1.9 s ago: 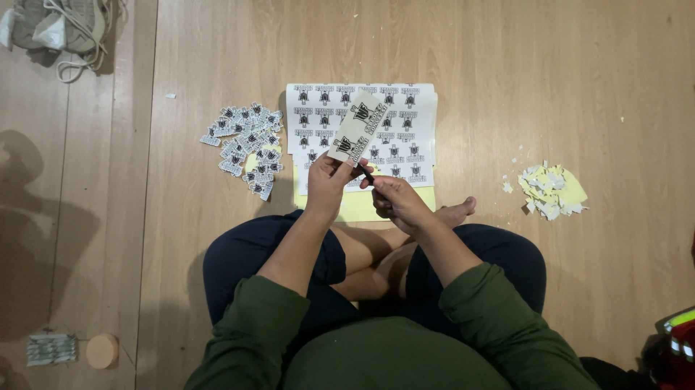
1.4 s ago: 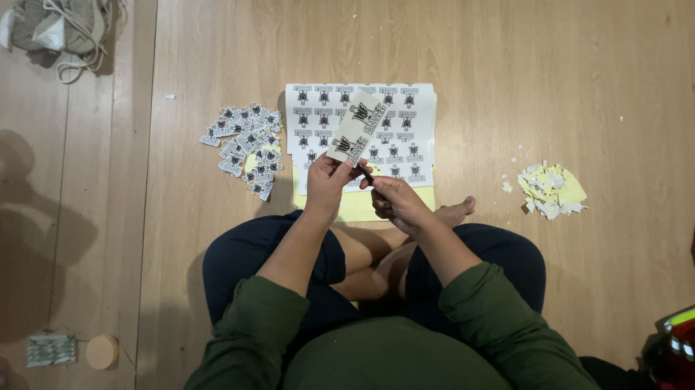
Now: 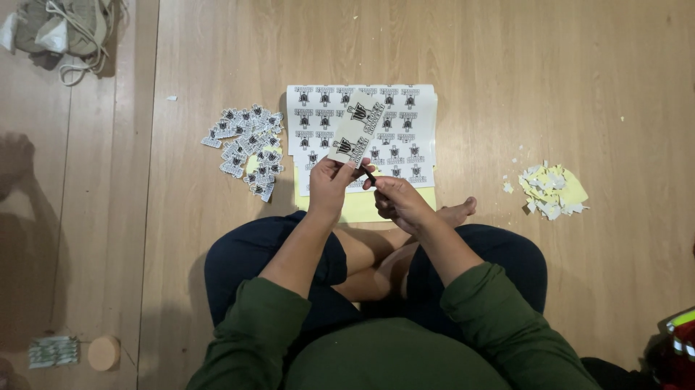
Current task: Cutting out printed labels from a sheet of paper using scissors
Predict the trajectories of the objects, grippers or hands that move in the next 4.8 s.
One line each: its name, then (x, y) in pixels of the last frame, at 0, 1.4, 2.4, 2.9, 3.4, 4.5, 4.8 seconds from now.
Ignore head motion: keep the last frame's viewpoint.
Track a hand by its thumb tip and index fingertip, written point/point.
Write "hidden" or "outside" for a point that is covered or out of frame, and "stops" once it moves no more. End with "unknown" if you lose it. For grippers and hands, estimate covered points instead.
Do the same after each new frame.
paper strip with two printed labels: (355, 130) (353, 136) (362, 141) stops
left hand: (350, 163)/(352, 162) (353, 162)/(357, 162) (362, 167)/(364, 169) (363, 164)/(363, 172) (368, 169)/(366, 177) (358, 166)/(359, 172) (360, 167)/(357, 175)
right hand: (378, 181)/(363, 182) (382, 177)/(369, 181) (388, 173)/(382, 183) stops

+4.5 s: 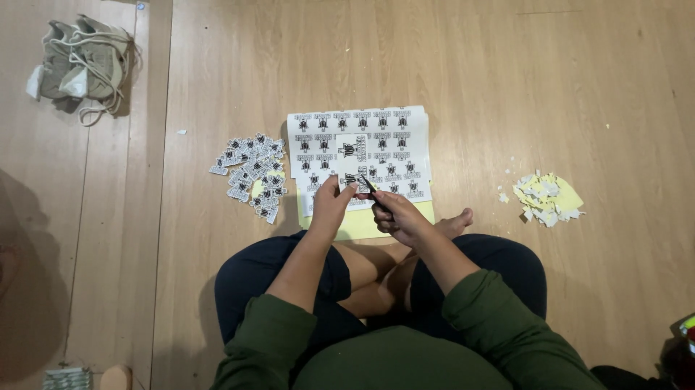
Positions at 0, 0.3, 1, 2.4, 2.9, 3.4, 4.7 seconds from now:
paper strip with two printed labels: (352, 164) (353, 164) (352, 164) (332, 162) (331, 162) (334, 164) (336, 164)

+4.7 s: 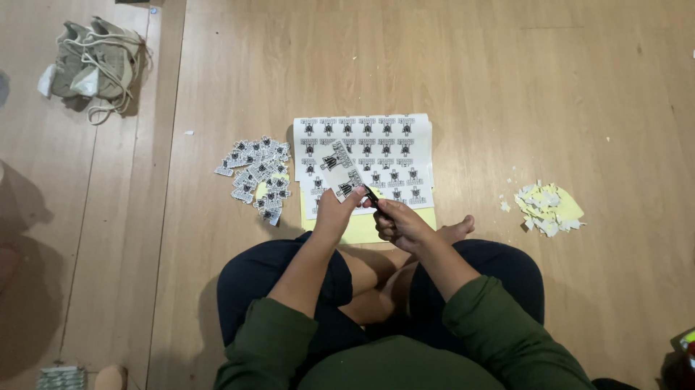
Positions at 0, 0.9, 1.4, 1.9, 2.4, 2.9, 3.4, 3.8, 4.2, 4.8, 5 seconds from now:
paper strip with two printed labels: (341, 171) (345, 179) (339, 179) (340, 184) (341, 193) (342, 201) (342, 198) (330, 176) (354, 164) stops
left hand: (363, 190)/(361, 201) (357, 198)/(352, 195) (365, 194)/(355, 187) (363, 192)/(351, 183) (370, 201)/(354, 185) (373, 200)/(357, 189) (375, 199)/(358, 188) (350, 191)/(348, 191) (352, 189)/(340, 183) (353, 192)/(348, 189) (351, 193)/(347, 191)
right hand: (380, 197)/(381, 210) (386, 197)/(384, 208) (383, 199)/(377, 208) (383, 199)/(375, 208) (384, 198)/(382, 210) (384, 202)/(387, 216) (383, 201)/(383, 212) (379, 203)/(368, 210) (377, 208)/(364, 207) stops

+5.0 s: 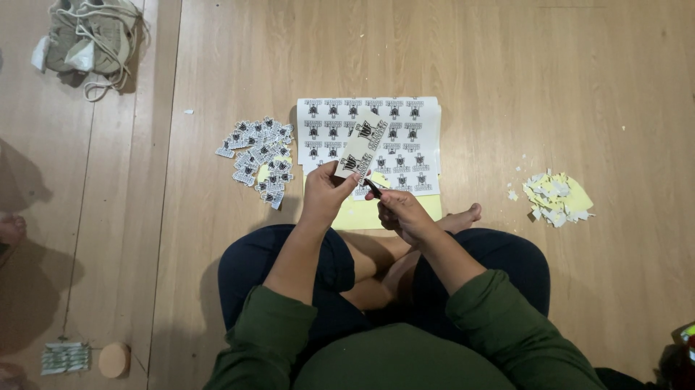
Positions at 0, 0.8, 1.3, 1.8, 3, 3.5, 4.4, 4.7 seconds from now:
paper strip with two printed labels: (361, 148) (364, 148) (365, 150) (364, 150) (375, 149) (352, 155) (350, 178) (352, 182)
small black scissors: (376, 191) (375, 192) (375, 191) (376, 194) (379, 188) (381, 185) (386, 182) (388, 182)
left hand: (356, 178)/(352, 177) (357, 180)/(353, 175) (356, 181)/(353, 173) (356, 182)/(351, 173) (354, 170)/(356, 166) (354, 173)/(354, 186) (375, 184)/(368, 190) (377, 190)/(369, 186)
right hand: (383, 194)/(369, 193) (383, 196)/(368, 191) (383, 197)/(368, 192) (383, 197)/(372, 199) (386, 187)/(376, 196) (387, 184)/(382, 196) (395, 183)/(391, 196) (393, 183)/(396, 199)

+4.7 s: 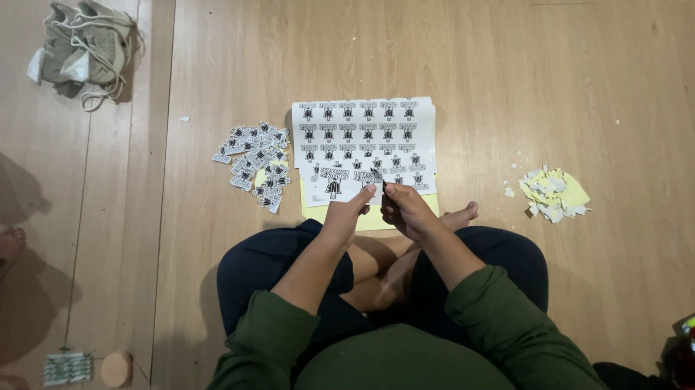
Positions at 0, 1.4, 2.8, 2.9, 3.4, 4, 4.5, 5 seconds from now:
paper strip with two printed labels: (346, 185) (363, 153) stops
left hand: (371, 192)/(364, 189) (347, 171)/(348, 176) stops
right hand: (388, 185)/(390, 201) (379, 192)/(365, 192) stops

